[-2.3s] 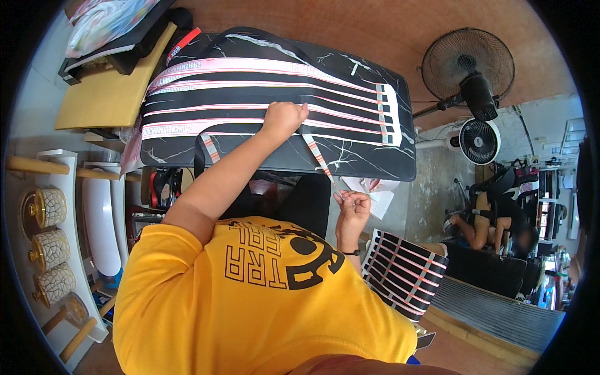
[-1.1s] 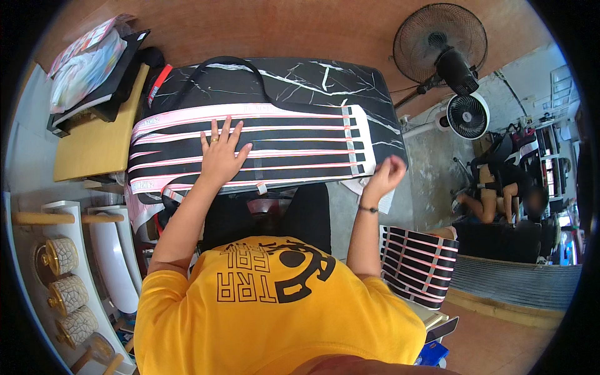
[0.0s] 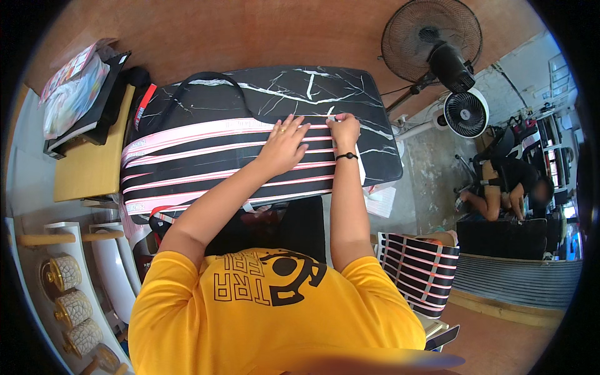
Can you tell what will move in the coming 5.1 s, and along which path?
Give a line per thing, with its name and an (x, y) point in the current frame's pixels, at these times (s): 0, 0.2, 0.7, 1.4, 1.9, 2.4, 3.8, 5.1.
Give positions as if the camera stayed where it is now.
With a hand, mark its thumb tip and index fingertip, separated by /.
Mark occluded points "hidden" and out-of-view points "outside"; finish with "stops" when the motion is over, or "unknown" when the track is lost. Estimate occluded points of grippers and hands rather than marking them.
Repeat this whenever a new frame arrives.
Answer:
pink printed transfer paper sheet: (234, 162) (234, 162) (234, 162) (234, 162) (234, 162) (234, 162) (248, 159) (236, 170)
gray tape strip with orange stripes: (331, 122) (333, 118) (337, 115) (351, 117) (356, 119) (356, 120) (364, 124) (361, 150)
left hand: (302, 146)/(306, 125) (311, 143)/(309, 124) (312, 137)/(311, 122) (332, 118)/(332, 117) (331, 119)/(331, 117) (330, 119)/(330, 118) (327, 106)/(328, 103) (323, 132)/(330, 124)
right hand: (327, 123)/(337, 120) (326, 123)/(338, 117) (330, 120)/(337, 123) (328, 123)/(333, 124) (328, 123)/(333, 123) (327, 123)/(333, 125) (329, 126)/(341, 113) (340, 129)/(341, 120)

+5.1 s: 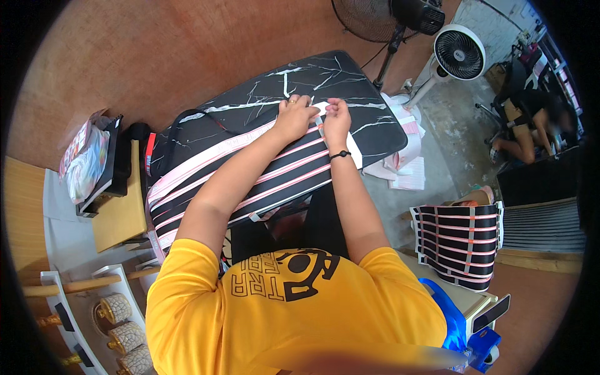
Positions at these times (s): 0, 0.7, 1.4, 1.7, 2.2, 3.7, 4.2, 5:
pink printed transfer paper sheet: (249, 181) (238, 167) (237, 168) (237, 169) (237, 171) (238, 172) stops
gray tape strip with orange stripes: (321, 127) (326, 133) (333, 140) (339, 146) (338, 145) (328, 151) stops
left hand: (313, 120)/(317, 110) (314, 135)/(314, 135) (310, 130)/(307, 130) (307, 133)/(305, 134) (303, 125)/(302, 129) (312, 154)/(311, 154) (314, 149)/(312, 147) (315, 146)/(312, 147)
right hand: (331, 112)/(328, 103) (326, 107)/(329, 108) (325, 118)/(328, 117) (330, 108)/(334, 108) (340, 128)/(343, 124) (350, 133)/(355, 137) (352, 132)/(357, 133) (351, 150)/(353, 148)

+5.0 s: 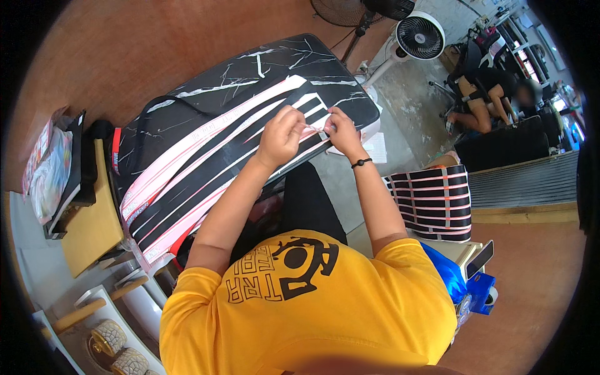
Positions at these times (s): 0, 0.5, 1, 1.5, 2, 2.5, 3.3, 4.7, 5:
pink printed transfer paper sheet: (214, 166) (216, 167) (214, 170) (213, 174) (212, 169) (209, 170) (206, 169) (192, 156) (180, 179)
bunch of black and red lanyard straps: (225, 159) (225, 159) (225, 159) (225, 159) (225, 159) (212, 177) (228, 175) (146, 89) (148, 79)
gray tape strip with orange stripes: (317, 130) (322, 156) (336, 176) (300, 139) stops
left hand: (303, 122)/(301, 124) (318, 185)/(313, 185) (340, 236)/(344, 205) (313, 222)/(325, 217) (274, 178)/(264, 170) (257, 158)/(246, 156) (256, 165)/(249, 152) (273, 161)/(252, 141) (258, 161)/(238, 141)
right hand: (326, 129)/(328, 127) (325, 129)/(327, 127) (325, 126)/(328, 123) (326, 129)/(326, 117) (325, 130)/(326, 118) (325, 130)/(325, 120) (276, 154)/(265, 136) unknown

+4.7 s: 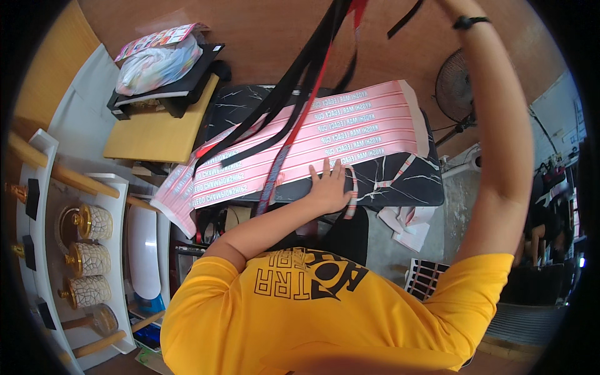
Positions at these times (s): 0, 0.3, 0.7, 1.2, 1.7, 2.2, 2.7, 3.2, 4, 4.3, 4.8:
pink printed transfer paper sheet: (291, 145) (272, 155) (303, 153) stops
bunch of black and red lanyard straps: (307, 70) (319, 65) (340, 56) (370, 46) (426, 6) (464, 102) (542, 222) outside (392, 365) stops
left hand: (349, 191)/(342, 166) (341, 183)/(334, 159) (362, 105)/(326, 10) unknown

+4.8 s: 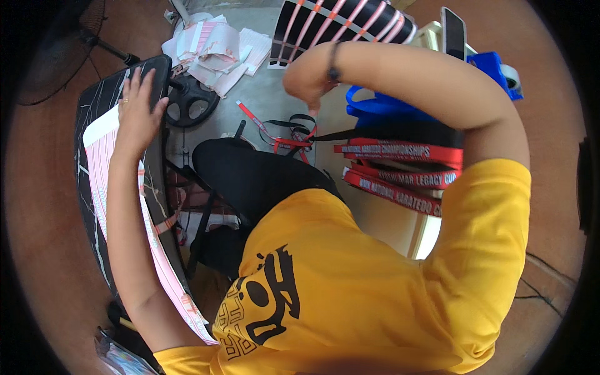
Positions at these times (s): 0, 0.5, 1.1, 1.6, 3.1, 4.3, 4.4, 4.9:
pink printed transfer paper sheet: (146, 239) (146, 239) (146, 239) (146, 239) (146, 239) (146, 239) (146, 239) (103, 218)
pair of red and black lanyard straps: (281, 141) (281, 141) (284, 151) (282, 155) (281, 140) outside outside (214, 4)
left hand: (162, 96)/(154, 69) (141, 92)/(132, 78) (115, 120)/(107, 105) unknown
right hand: (319, 110)/(315, 92) (304, 137)/(307, 133) (289, 160)/(295, 155) (286, 156)/(292, 158) (271, 154)/(272, 154) outside outside outside

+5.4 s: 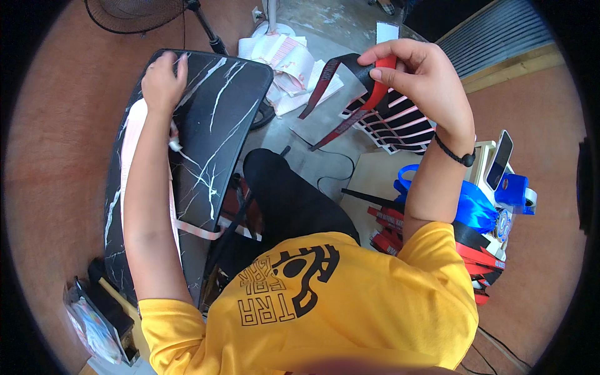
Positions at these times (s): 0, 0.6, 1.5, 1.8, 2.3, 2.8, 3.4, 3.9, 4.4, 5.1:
pair of red and black lanyard straps: (370, 80) (361, 88) (358, 152) (340, 102) (288, 140) (292, 134) (288, 126) (298, 118) (336, 194) (517, 308)
single black and red lanyard strap: (349, 161) (349, 161) (349, 161) (349, 161) (349, 161) (349, 161) (337, 156) (329, 103) (311, 211) (484, 230)
left hand: (189, 51)/(176, 57) (161, 59)/(188, 78) (306, 72)/(318, 72) (322, 60)/(365, 89) (297, 121)/(298, 134) (293, 143)/(299, 154) (291, 132)/(298, 142) (282, 88)/(312, 108) (306, 130)/(342, 210) (410, 299)/(402, 289)
right hand: (377, 72)/(364, 60) (368, 85)/(358, 74) (417, 163)/(391, 146) (379, 31)/(361, 20) (322, 86)/(317, 75) (307, 161)/(308, 158) (309, 152)/(309, 152) (329, 112)/(333, 104) (366, 212)/(310, 144) (550, 287)/(555, 278)

